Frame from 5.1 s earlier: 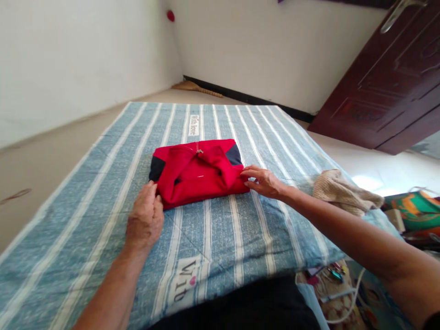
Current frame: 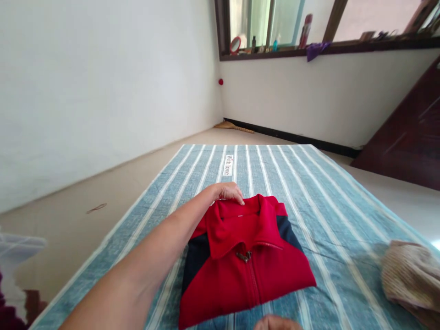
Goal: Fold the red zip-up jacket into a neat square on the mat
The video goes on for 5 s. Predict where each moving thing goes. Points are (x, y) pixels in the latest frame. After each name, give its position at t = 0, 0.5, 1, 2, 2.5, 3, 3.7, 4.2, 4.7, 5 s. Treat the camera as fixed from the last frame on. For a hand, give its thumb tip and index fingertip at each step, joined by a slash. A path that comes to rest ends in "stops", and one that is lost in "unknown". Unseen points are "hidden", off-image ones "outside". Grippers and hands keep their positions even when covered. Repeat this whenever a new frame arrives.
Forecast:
red zip-up jacket: (244, 257) (245, 255) (246, 253) (245, 257) (253, 254) (253, 258) (250, 265) (250, 264) (251, 260) (249, 259)
left hand: (244, 205)/(244, 203) (258, 193)/(261, 195) (276, 207)/(283, 212) (279, 210)/(284, 210) (264, 192)/(271, 191) (191, 235)/(192, 232) (199, 252)/(196, 239) (197, 246)/(199, 239) (199, 239)/(202, 235) (198, 233)/(199, 239)

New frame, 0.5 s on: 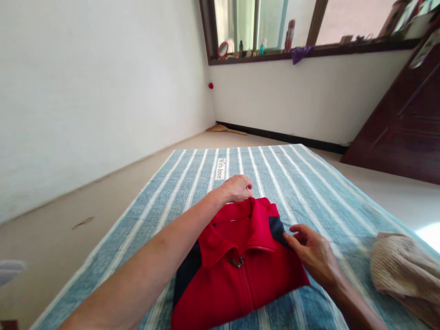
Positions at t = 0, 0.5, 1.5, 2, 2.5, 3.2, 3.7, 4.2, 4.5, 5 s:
red zip-up jacket: (239, 261) (240, 259) (240, 264) (249, 259) (247, 264) (244, 272) (244, 270) (245, 267) (243, 265) (243, 261)
left hand: (250, 197)/(253, 199) (268, 209)/(275, 214) (271, 212)/(276, 212) (255, 195)/(262, 194) (182, 246)/(183, 243) (191, 264)/(188, 250) (188, 257)/(191, 249) (191, 249)/(194, 244) (190, 243)/(191, 249) (187, 232)/(187, 242)
right hand: (285, 233)/(286, 233) (280, 237)/(288, 247) (281, 229)/(290, 246) (277, 224)/(289, 242) (282, 222)/(291, 230) (191, 239)/(178, 249) (188, 242)/(195, 237) (182, 245)/(195, 239) (183, 223)/(190, 218) (277, 202)/(278, 207)

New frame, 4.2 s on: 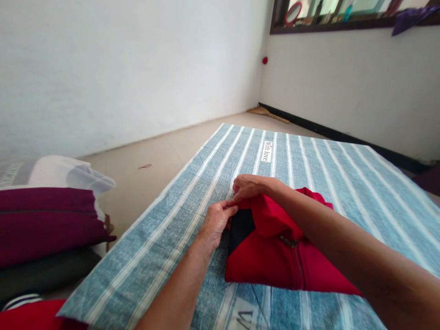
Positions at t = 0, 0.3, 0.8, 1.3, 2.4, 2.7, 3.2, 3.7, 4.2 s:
red zip-up jacket: (289, 242) (289, 240) (285, 236) (284, 236) (282, 233) (286, 235) (286, 234) (282, 233) (289, 233)
left hand: (241, 209)/(241, 206) (240, 204)/(238, 209) (239, 194)/(235, 202) (241, 195)/(236, 200) (253, 221)/(255, 218) (239, 197)/(233, 193) (241, 196)/(236, 186) (250, 217)/(250, 219) (283, 242)/(282, 245)
right hand: (233, 203)/(244, 202) (242, 184)/(244, 182) (339, 195)/(335, 201) (325, 208)/(322, 213) stops

